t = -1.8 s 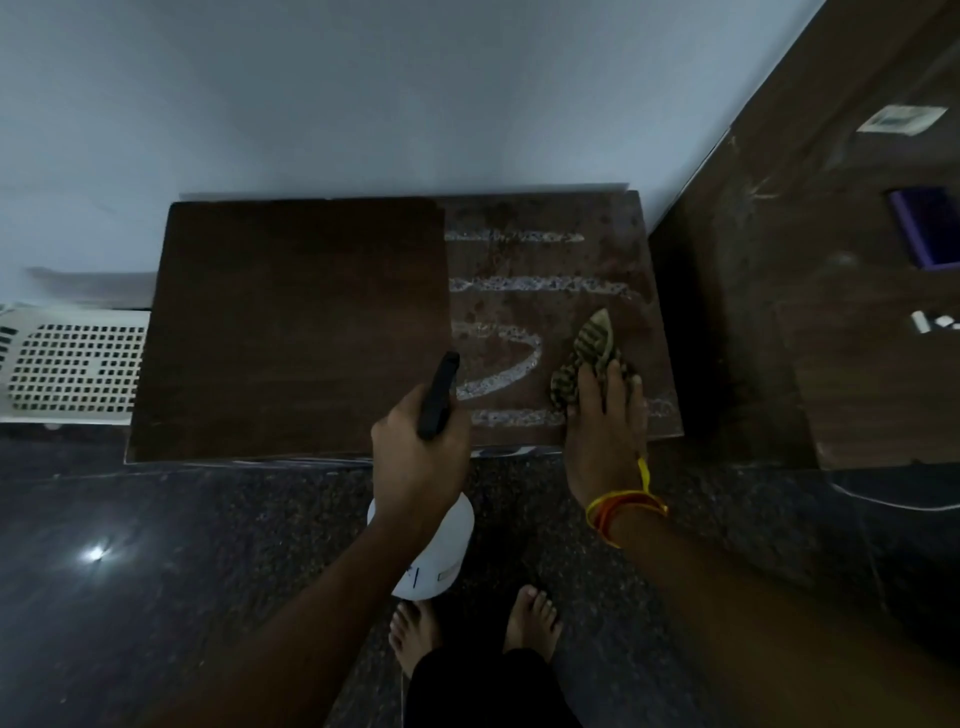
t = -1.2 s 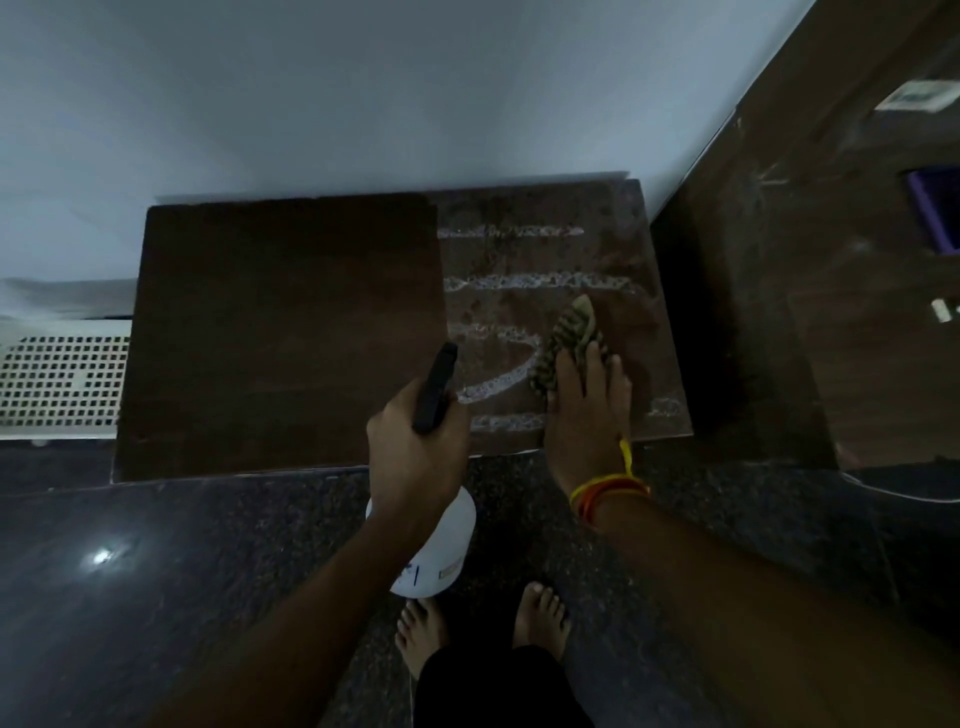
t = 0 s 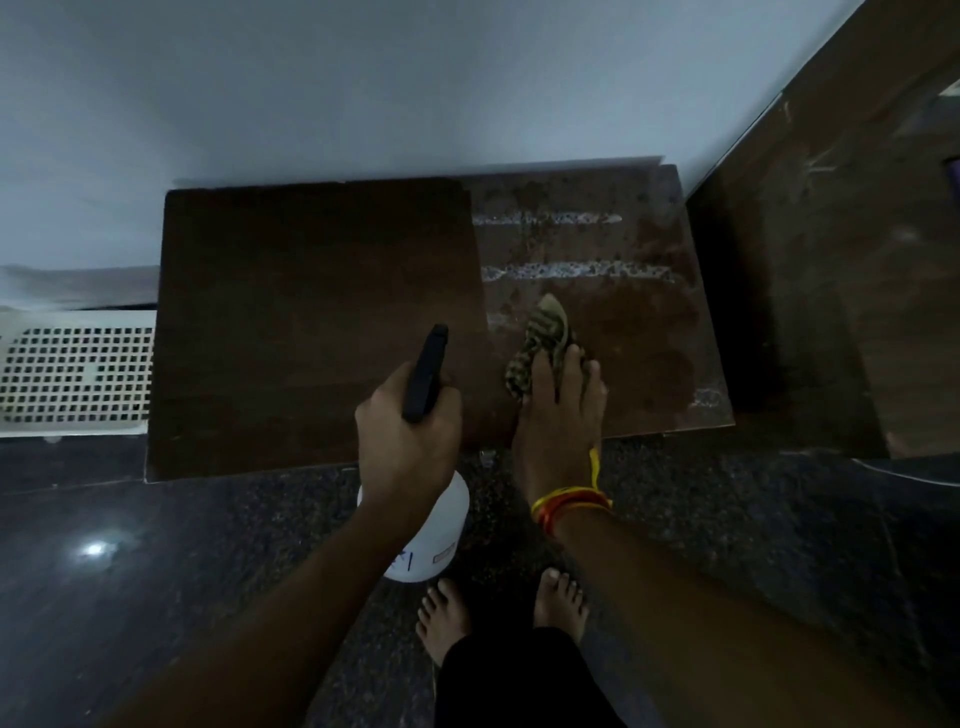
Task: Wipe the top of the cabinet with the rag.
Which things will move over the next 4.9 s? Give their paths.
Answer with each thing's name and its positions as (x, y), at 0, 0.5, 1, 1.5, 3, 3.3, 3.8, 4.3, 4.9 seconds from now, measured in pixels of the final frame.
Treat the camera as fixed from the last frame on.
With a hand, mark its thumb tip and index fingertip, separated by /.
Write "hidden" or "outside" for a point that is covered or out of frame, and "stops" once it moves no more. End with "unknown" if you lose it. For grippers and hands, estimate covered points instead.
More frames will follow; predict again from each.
white spray bottle with black nozzle: (422, 482) (412, 464) (401, 439) (407, 397) (410, 309) (418, 311) (437, 330) (448, 370) (458, 440)
checkered rag: (543, 353) (509, 315) (506, 281) (502, 267) (511, 184) (524, 192) (533, 197) (545, 238) (542, 328)
left hand: (439, 385)/(433, 407) (433, 357)/(428, 373) (415, 330)/(417, 349) (423, 287)/(425, 299) (425, 215)/(426, 202) (429, 212)/(432, 209) (451, 227)/(459, 228) (461, 260)/(469, 269) (474, 319)/(479, 333)
right hand: (526, 404)/(541, 357) (492, 353)/(503, 309) (489, 324)/(499, 282) (482, 313)/(494, 274) (500, 202)/(509, 170) (513, 213)/(520, 178) (522, 219)/(529, 185) (534, 278)/(542, 246) (527, 374)/(537, 335)

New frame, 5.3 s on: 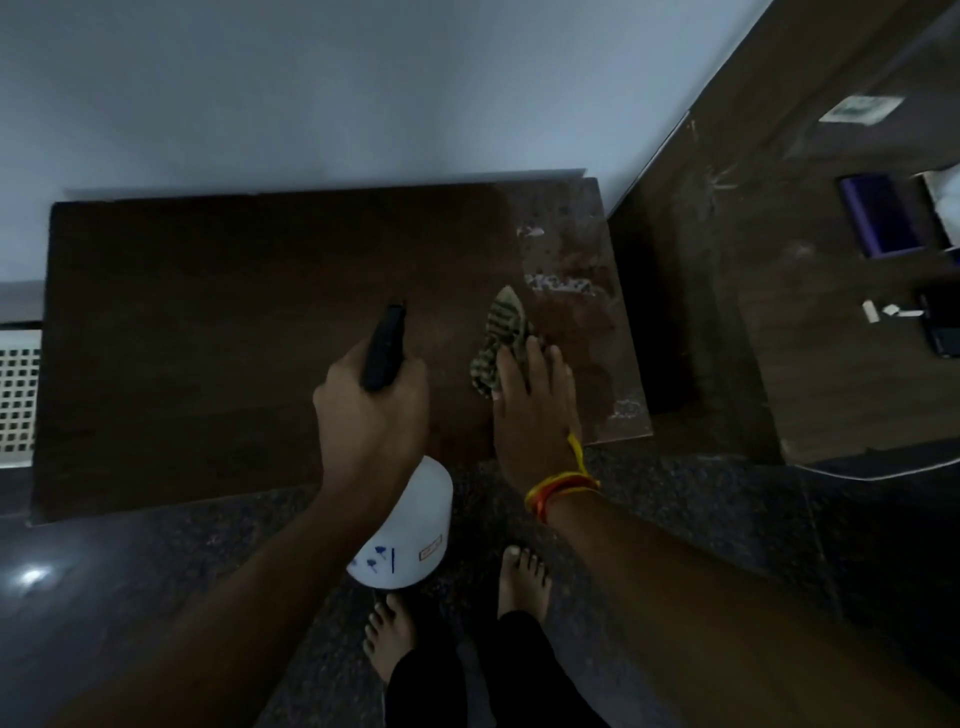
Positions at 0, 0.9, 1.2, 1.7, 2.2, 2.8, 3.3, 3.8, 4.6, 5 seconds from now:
white spray bottle with black nozzle: (399, 479) (475, 457) (491, 467) (518, 459) (533, 446) (532, 432) (521, 390) (505, 361) (467, 350) (447, 357)
checkered rag: (507, 348) (561, 363) (568, 335) (597, 337) (596, 313) (589, 277) (580, 246) (576, 207) (505, 202) (496, 207)
left hand: (404, 359)/(413, 376) (482, 338)/(487, 351) (495, 353)/(504, 366) (523, 343)/(538, 356) (534, 334)/(549, 345) (528, 325)/(543, 332) (517, 279)/(530, 281) (503, 253)/(514, 256) (464, 253)/(472, 260) (444, 255)/(449, 268)
right hand: (497, 395)/(504, 352) (558, 413)/(559, 372) (565, 374)/(566, 332) (592, 379)/(596, 339) (589, 351)/(591, 313) (586, 315)/(586, 284) (575, 284)/(577, 251) (570, 231)/(571, 203) (499, 225)/(496, 198) (492, 228)/(491, 200)

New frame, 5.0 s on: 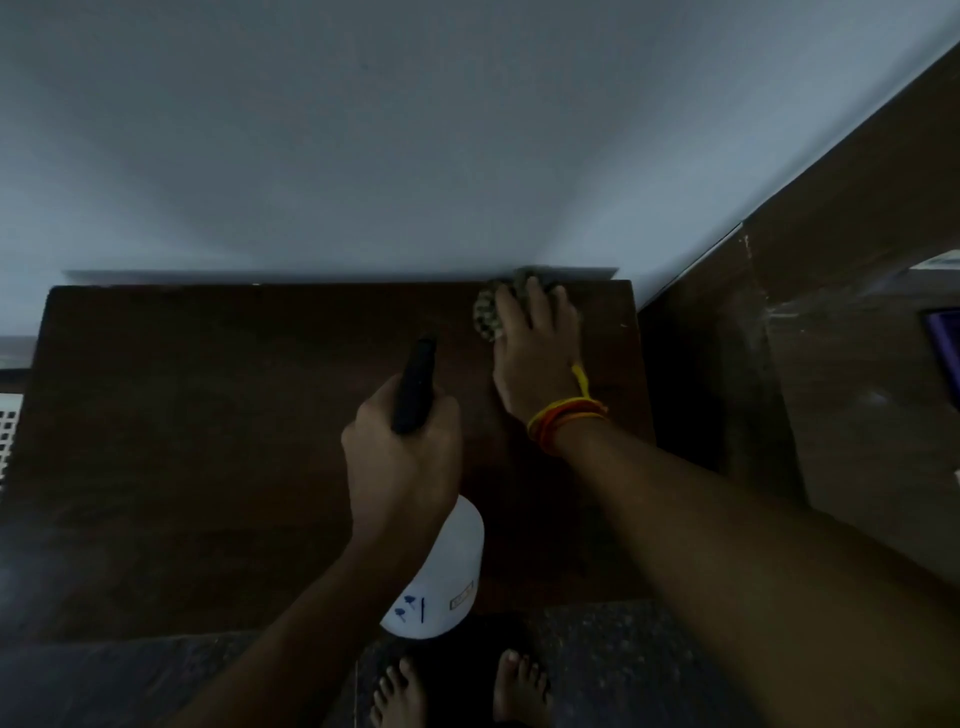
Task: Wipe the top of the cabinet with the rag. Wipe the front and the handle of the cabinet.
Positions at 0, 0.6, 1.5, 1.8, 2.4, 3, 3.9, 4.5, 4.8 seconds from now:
white spray bottle with black nozzle: (430, 524) (430, 532) (407, 711) outside outside outside outside outside outside
checkered rag: (513, 309) (592, 327) (607, 460) (482, 500) (544, 516) (543, 528) (531, 534) (405, 669) (354, 697)
left hand: (440, 395)/(444, 411) (444, 400)/(449, 413) (425, 563)/(425, 584) (325, 614)/(320, 651) (315, 699)/outside outside (364, 696)/outside outside outside
right hand: (506, 335)/(509, 299) (586, 364)/(591, 327) (590, 512)/(602, 463) (459, 560)/(472, 504) (531, 568)/(540, 515) (528, 567)/(536, 515) (531, 543)/(537, 498) (414, 685)/(408, 647) (350, 709)/(355, 679)

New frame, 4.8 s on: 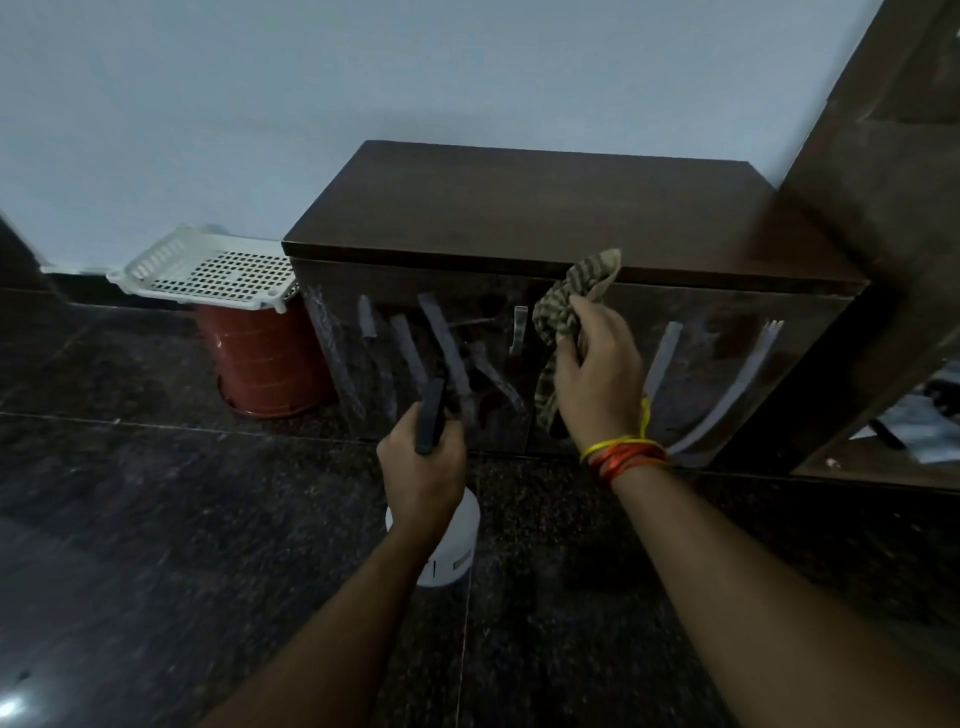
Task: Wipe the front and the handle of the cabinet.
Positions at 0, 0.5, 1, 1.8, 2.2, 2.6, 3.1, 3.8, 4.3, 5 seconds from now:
white spray bottle with black nozzle: (435, 506) (386, 508) (330, 523) (354, 578) (359, 577) (341, 505) (347, 476) (348, 466) (347, 462) (337, 456)
checkered rag: (567, 323) (526, 386) (501, 408) (521, 418) (527, 415) (504, 313) (474, 327) (457, 326) (417, 291) (394, 286)
left hand: (445, 423)/(441, 447) (389, 421)/(389, 447) (334, 436)/(338, 458) (418, 518)/(409, 531) (414, 506)/(406, 524) (366, 432)/(363, 453) (361, 415)/(358, 425) (365, 404)/(362, 420) (361, 401)/(359, 416) (344, 396)/(342, 413)
right hand: (563, 333)/(573, 297) (529, 378)/(535, 340) (505, 395)/(512, 360) (527, 403)/(534, 374) (533, 401)/(542, 369) (507, 344)/(508, 297) (474, 363)/(466, 320) (467, 348)/(455, 306) (429, 315)/(411, 271) (422, 308)/(386, 267)

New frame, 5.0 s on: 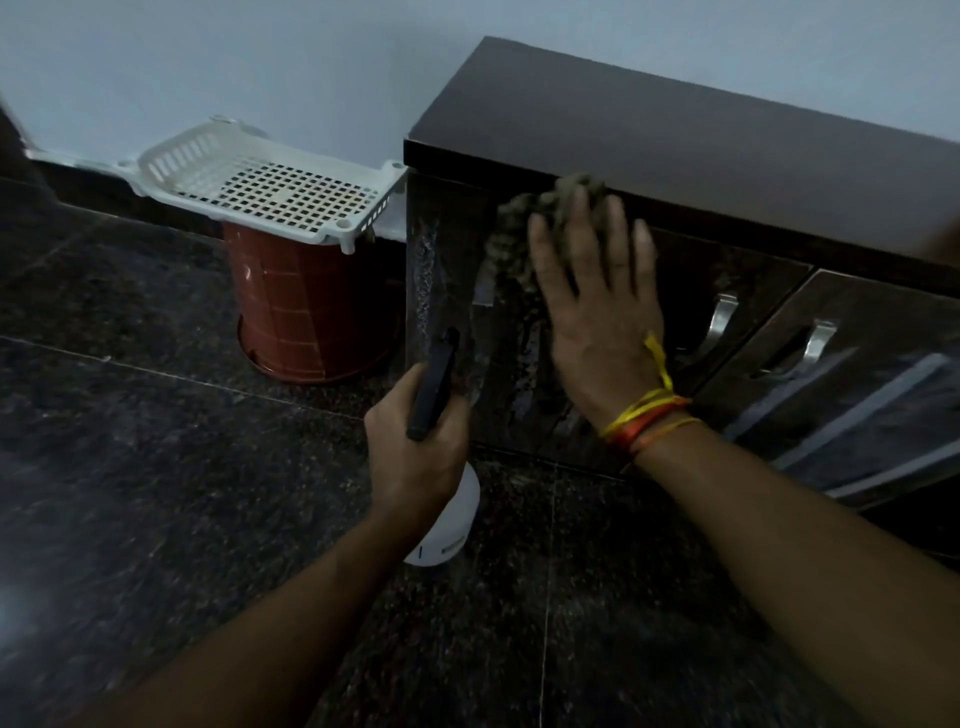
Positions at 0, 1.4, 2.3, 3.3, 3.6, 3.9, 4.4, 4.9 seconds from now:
white spray bottle with black nozzle: (434, 476) (360, 491) (342, 490) (336, 495) (339, 495) (352, 495) (368, 500) (359, 503)
checkered rag: (550, 240) (455, 214) (425, 333) (421, 388) (432, 425) (428, 426) (468, 447) (458, 445)
left hand: (448, 388)/(445, 414) (377, 401)/(387, 415) (371, 400)/(379, 413) (356, 417)/(358, 430) (356, 422)/(357, 435) (368, 419)/(368, 436) (391, 424)/(391, 437) (379, 430)/(382, 443)
right hand: (581, 279)/(550, 208) (486, 242)/(444, 179) (456, 355)/(410, 310) (441, 405)/(403, 371) (442, 438)/(409, 407) (432, 446)/(400, 414) (497, 459)/(458, 433) (487, 455)/(444, 433)

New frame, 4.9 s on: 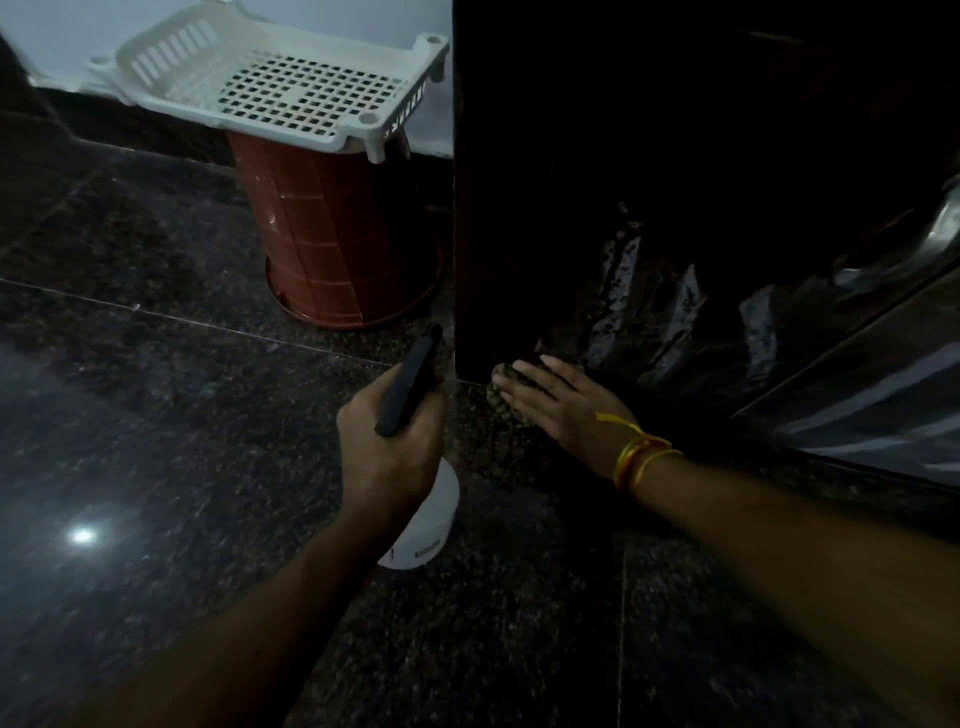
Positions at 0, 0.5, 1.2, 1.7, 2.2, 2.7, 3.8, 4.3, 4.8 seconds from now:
white spray bottle with black nozzle: (410, 476) (439, 469) (463, 456) (457, 444) (474, 446) (446, 448) (371, 463) (400, 452) (472, 429)
checkered rag: (519, 398) (541, 339) (566, 328) (588, 274) (623, 186) (494, 83) (471, 331) (475, 296) (633, 113)
left hand: (429, 389)/(433, 403) (462, 369)/(458, 392) (485, 357)/(486, 370) (484, 342)/(493, 348) (500, 339)/(498, 353) (466, 346)/(459, 367) (373, 366)/(374, 390) (414, 353)/(421, 368) (488, 311)/(482, 343)
right hand: (552, 409)/(503, 385) (593, 354)/(534, 315) (622, 335)/(552, 301) (643, 300)/(582, 241) (679, 226)/(620, 131) (558, 122)/(475, 7) (508, 350)/(447, 314) (526, 319)/(458, 270) (677, 172)/(645, 24)

